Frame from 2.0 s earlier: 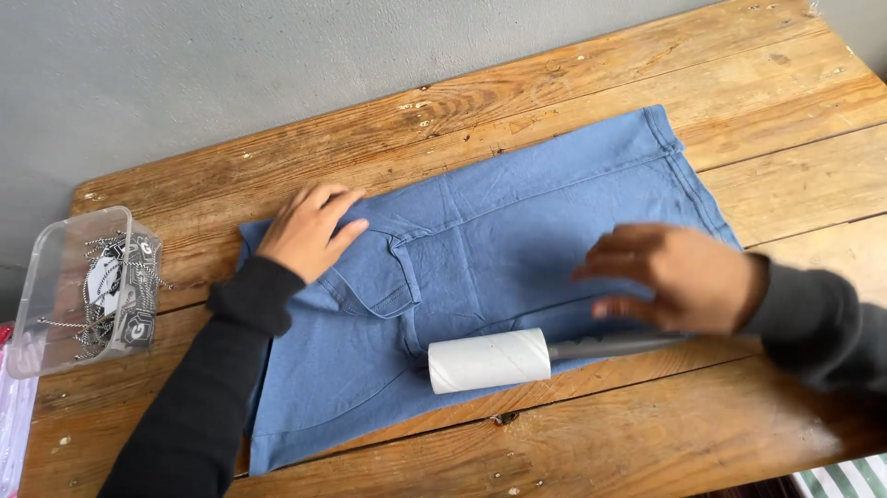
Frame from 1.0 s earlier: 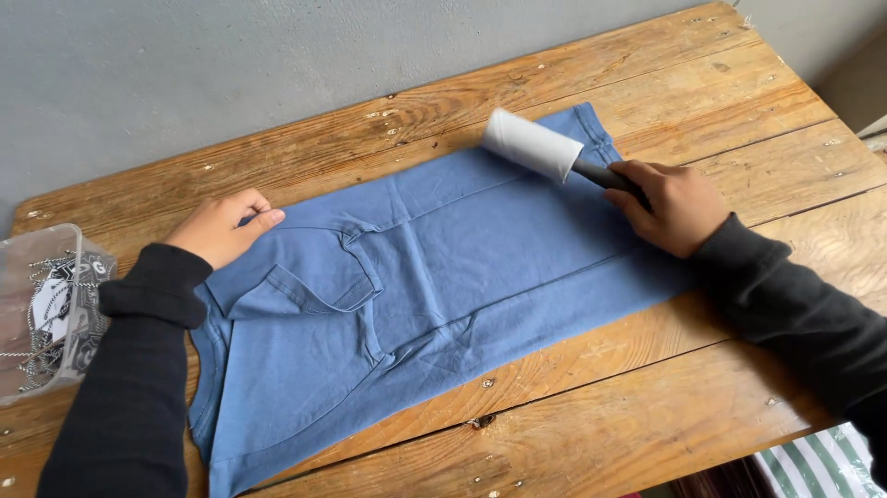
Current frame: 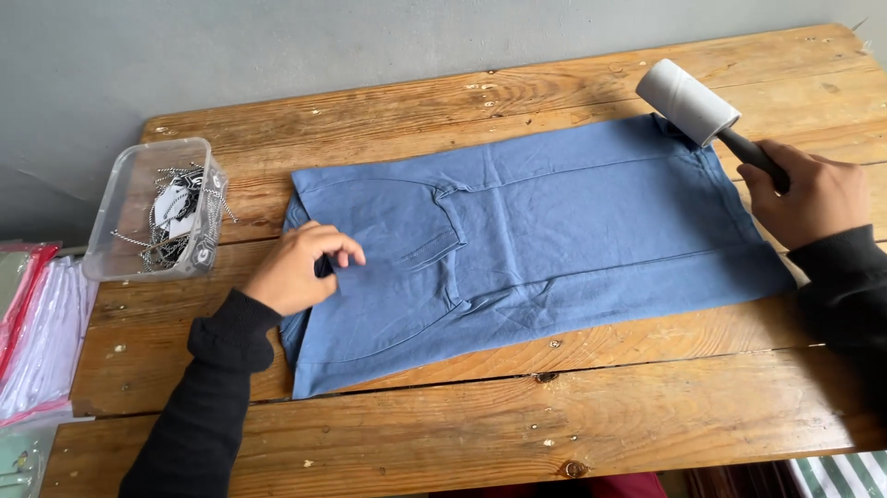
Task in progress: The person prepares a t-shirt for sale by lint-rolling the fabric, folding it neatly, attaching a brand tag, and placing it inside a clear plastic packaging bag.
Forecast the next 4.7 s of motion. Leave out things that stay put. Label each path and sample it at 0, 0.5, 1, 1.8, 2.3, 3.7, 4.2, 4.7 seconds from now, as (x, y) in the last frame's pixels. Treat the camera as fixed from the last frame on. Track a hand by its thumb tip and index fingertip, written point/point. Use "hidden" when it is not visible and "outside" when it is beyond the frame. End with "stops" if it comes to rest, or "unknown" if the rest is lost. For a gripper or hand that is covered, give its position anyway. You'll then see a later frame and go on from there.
blue t-shirt: (520, 249) (508, 258) (508, 258) (523, 252) (629, 238) (541, 288) stops
lint roller with gray handle: (707, 118) (437, 208) (550, 263) (788, 201) outside (815, 204) (638, 150) (615, 145)
left hand: (344, 277)/(355, 263) (328, 240)/(328, 194) (318, 236)/(319, 186) (640, 136)/(642, 95) (748, 72)/(778, 46) (680, 409)/(677, 331) (716, 468)/(706, 366) (694, 465)/(681, 360)
right hand: (758, 162)/(765, 145) (497, 242)/(468, 210) (630, 317)/(595, 275) (773, 292)/(803, 286) outside (800, 299)/(820, 301) (701, 158)/(697, 142) (675, 145)/(669, 136)

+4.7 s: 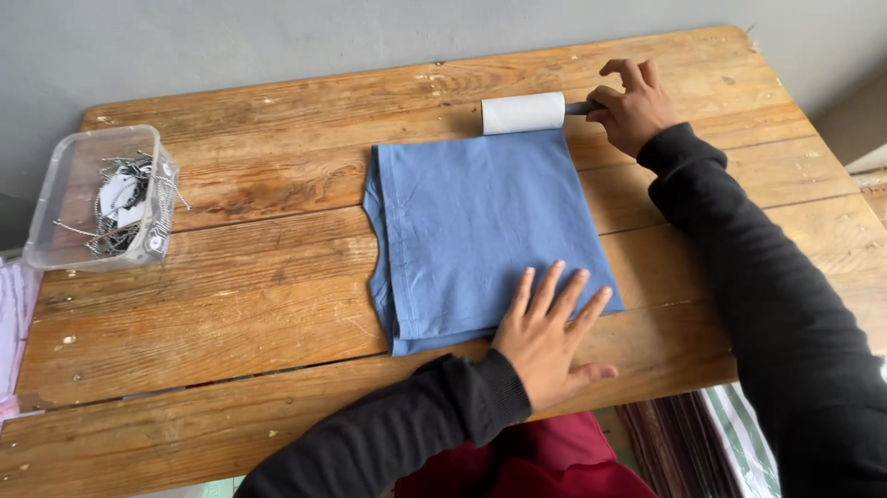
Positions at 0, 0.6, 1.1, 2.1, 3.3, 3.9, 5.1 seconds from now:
blue t-shirt: (485, 235) (485, 235) (485, 235) (485, 235) (441, 170) (455, 26) (471, 201)
lint roller with gray handle: (546, 112) (464, 159) (490, 210) (624, 269) (553, 81) hidden (545, 96)
left hand: (612, 367)/(601, 285) (574, 364)/(557, 283) (392, 211)/(403, 172) (501, 358)/(497, 268) (410, 54)/(413, 34) (336, 64)/(323, 61) (505, 401)/(526, 319)
right hand: (595, 110)/(590, 102) (504, 133)/(495, 123) (547, 269)/(534, 228) (655, 354)/(649, 307) (570, 160)/(581, 151) (619, 36)/(660, 3) (584, 129)/(577, 102)

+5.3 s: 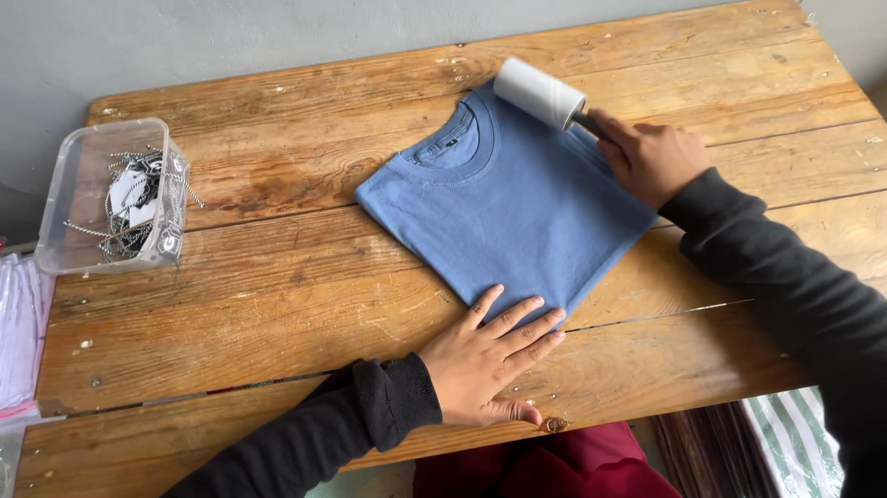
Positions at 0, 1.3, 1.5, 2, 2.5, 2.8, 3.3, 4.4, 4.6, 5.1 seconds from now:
blue t-shirt: (510, 201) (510, 201) (510, 201) (510, 201) (510, 201) (494, 249) (497, 276) stops
lint roller with gray handle: (557, 105) (552, 313) (512, 354) (710, 198) (570, 231) (506, 142) (485, 68) stops
black-and-white brand tag with ball chain: hidden hidden hidden hidden hidden hidden hidden (131, 152) (132, 153) (94, 141)
left hand: (538, 420)/(558, 330) (377, 207)/(361, 208) (376, 207)/(359, 205) (384, 207)/(372, 190) (565, 418)/(582, 316) (500, 457)/(539, 362) (378, 235)/(384, 232) (372, 241)/(377, 233) (373, 240)/(381, 233) (377, 239)/(387, 234)
right hand: (612, 136)/(602, 101) (602, 408)/(585, 352) (590, 420)/(569, 370) (739, 283)/(730, 250) (645, 218)/(625, 197) (570, 136)/(547, 116) (447, 37)/(419, 15) (155, 141)/(138, 136) (153, 143)/(140, 138) (162, 163)/(158, 148)

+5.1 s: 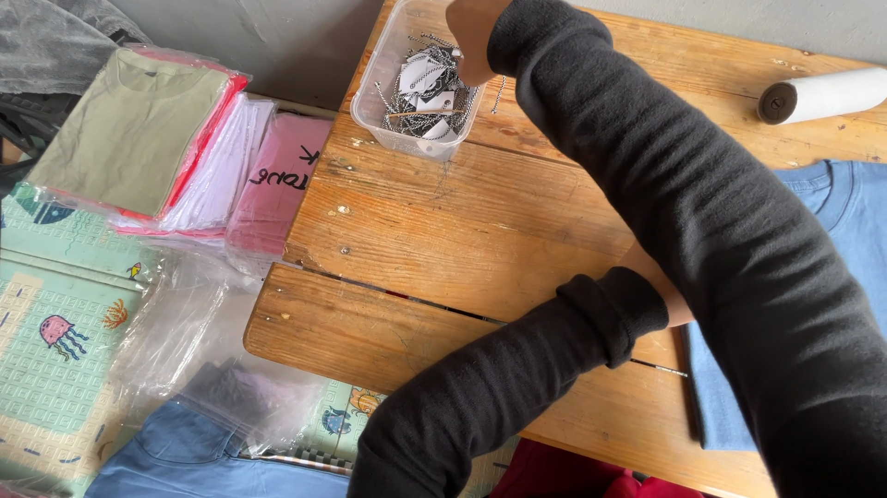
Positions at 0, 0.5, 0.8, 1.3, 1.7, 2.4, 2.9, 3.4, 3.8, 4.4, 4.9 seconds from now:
black-and-white brand tag with ball chain: (463, 27) outside (748, 231) outside outside outside outside outside (853, 275) (840, 252) (826, 235)
left hand: (729, 247)/(715, 242) (729, 238)/(727, 232) (742, 208)/(781, 236) outside outside/(885, 260) outside outside outside/(885, 225) (854, 268)/(867, 247) (844, 261)/(835, 235) (856, 207)/(829, 203)
right hand: (478, 71)/(479, 54) (525, 29)/(518, 32) (829, 250)/(812, 260) outside outside outside outside outside outside/(885, 262) (861, 208)/(872, 196) (864, 202)/(863, 187)

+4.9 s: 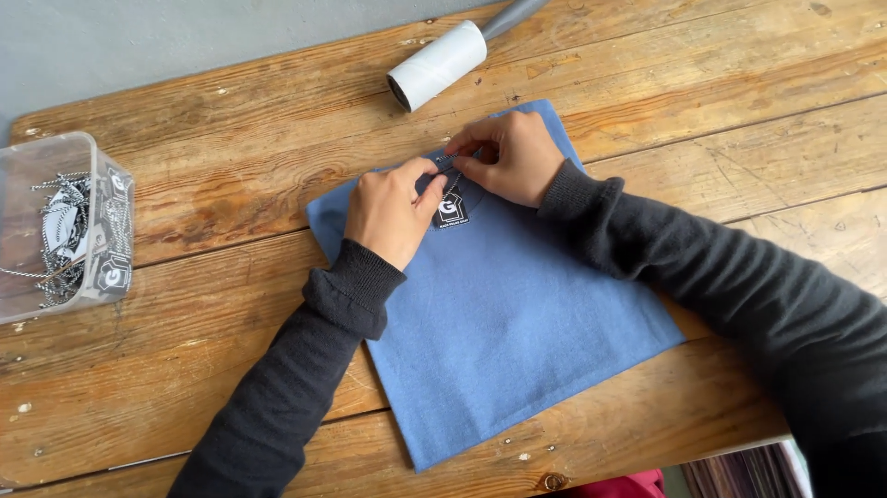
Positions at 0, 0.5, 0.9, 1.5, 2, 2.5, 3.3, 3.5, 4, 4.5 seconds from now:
left hand: (445, 178)/(435, 179) (432, 180)/(431, 176) (426, 172)/(430, 175) (430, 180)/(432, 173) (431, 181)/(431, 175) (432, 181)/(428, 175) (427, 180)/(424, 178) stops
right hand: (462, 164)/(455, 151) (462, 163)/(457, 156) (462, 161)/(459, 156) (459, 165)/(458, 158) (455, 166)/(456, 163) (450, 164)/(453, 162) (456, 170)/(449, 166) (458, 171)/(445, 169) (460, 170)/(452, 168) (466, 170)/(456, 168)

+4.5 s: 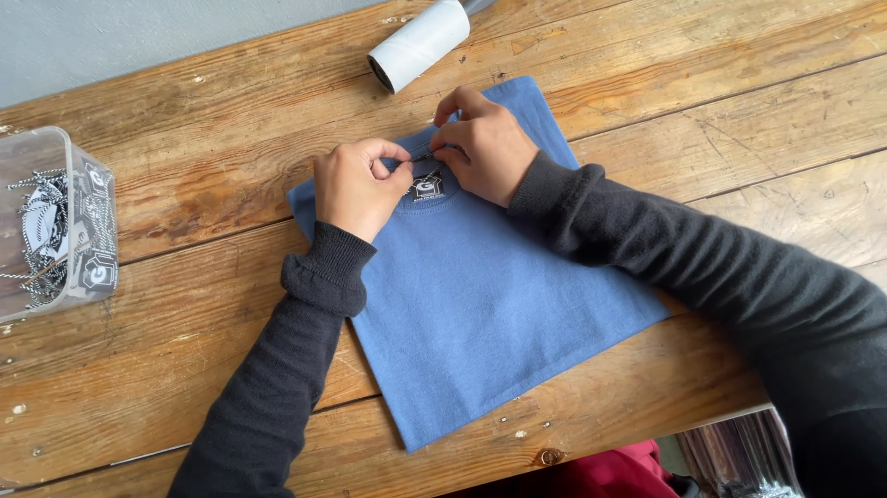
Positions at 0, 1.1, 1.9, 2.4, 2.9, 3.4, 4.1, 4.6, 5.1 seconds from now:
black-and-white brand tag with ball chain: (428, 187) (430, 193) (435, 202) (433, 196) (435, 205) (437, 214) (440, 199) stops
thin wooden toothpick: (17, 275) (17, 275) (17, 275) (155, 239) (297, 201) (442, 163) (459, 148) (459, 149) (450, 151)
left hand: (405, 169)/(405, 166) (402, 171)/(402, 164) (415, 181)/(416, 171) (417, 168)/(421, 165) (435, 173)/(439, 167) (418, 174)/(420, 162) (421, 163)/(425, 152) (427, 165)/(430, 155) (430, 167)/(429, 151)
right hand: (449, 154)/(438, 152) (426, 163)/(423, 153) (401, 168)/(387, 141) (58, 229)/(52, 218) (33, 190)/(9, 185) (475, 165)/(470, 157) (485, 145)/(481, 144) (482, 141)/(474, 143) (471, 141)/(468, 145)

